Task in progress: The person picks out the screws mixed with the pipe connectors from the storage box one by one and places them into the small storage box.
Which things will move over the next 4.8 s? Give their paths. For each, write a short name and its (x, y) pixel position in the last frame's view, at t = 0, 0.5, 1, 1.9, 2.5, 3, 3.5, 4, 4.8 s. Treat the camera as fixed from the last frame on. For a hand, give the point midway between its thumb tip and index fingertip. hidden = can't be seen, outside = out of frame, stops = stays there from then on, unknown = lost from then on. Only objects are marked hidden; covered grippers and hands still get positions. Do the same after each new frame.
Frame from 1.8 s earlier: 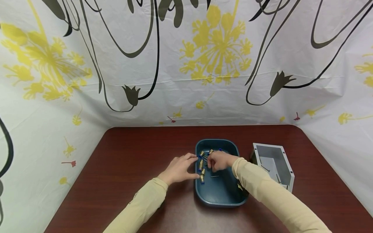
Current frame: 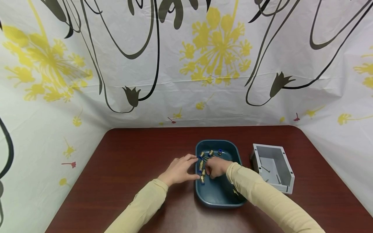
small dark metal screw: hidden hidden (211, 163) (233, 151) (248, 148) (259, 148) (265, 169) stops
right hand: (215, 176) (214, 172) (216, 163) (237, 152) (253, 149) (264, 149) (269, 149) (264, 148) (224, 150)

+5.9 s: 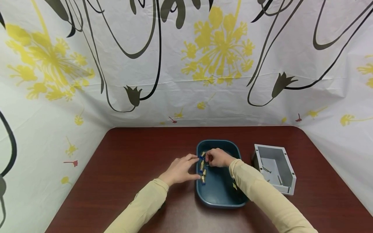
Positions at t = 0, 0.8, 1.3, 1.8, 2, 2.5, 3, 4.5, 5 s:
small dark metal screw: hidden hidden hidden (210, 158) (210, 156) (217, 150) (234, 147) (266, 177) (266, 177)
right hand: (212, 163) (212, 167) (212, 167) (213, 159) (214, 157) (221, 150) (238, 147) (269, 151) (255, 147)

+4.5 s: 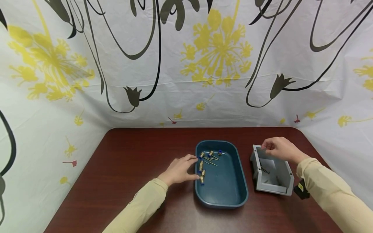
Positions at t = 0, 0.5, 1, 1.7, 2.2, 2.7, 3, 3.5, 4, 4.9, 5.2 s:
small dark metal screw: (212, 163) (212, 163) (212, 163) (212, 163) (210, 163) (209, 163) (209, 162) (211, 157) (216, 151) (242, 145) (251, 146)
right hand: (267, 151) (253, 147) (218, 152) (214, 159) (214, 162) (213, 164) (213, 164) (216, 157) (221, 152) (246, 147) (255, 146)

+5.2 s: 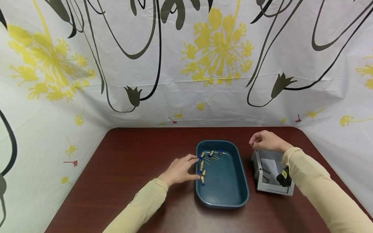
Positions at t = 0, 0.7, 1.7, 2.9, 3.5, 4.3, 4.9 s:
small dark metal screw: (252, 146) (263, 147) hidden hidden hidden hidden hidden
right hand: (256, 146) (267, 149) (264, 148) (214, 155) (210, 160) stops

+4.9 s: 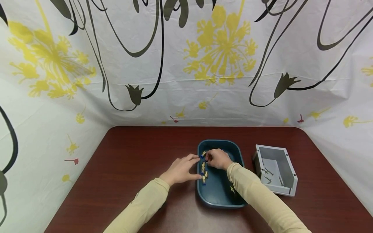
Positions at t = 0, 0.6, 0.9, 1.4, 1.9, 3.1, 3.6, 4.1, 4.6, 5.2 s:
small dark metal screw: hidden (207, 161) (206, 159) (210, 153) (218, 146) (250, 142) (263, 143) (266, 165) stops
right hand: (211, 162) (210, 162) (211, 159) (215, 153) (223, 146) (256, 142) (269, 143) (274, 147) (269, 146) (225, 147)

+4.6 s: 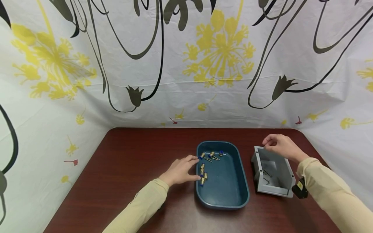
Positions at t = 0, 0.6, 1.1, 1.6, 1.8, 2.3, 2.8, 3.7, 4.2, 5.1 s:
small dark metal screw: (209, 160) (209, 160) (209, 160) (208, 161) (208, 161) (208, 162) (207, 163) (208, 159) (212, 152) (229, 144)
right hand: (267, 147) (223, 148) (212, 157) (210, 159) (210, 159) (211, 162) (210, 164) (212, 161) (216, 153) (233, 144)

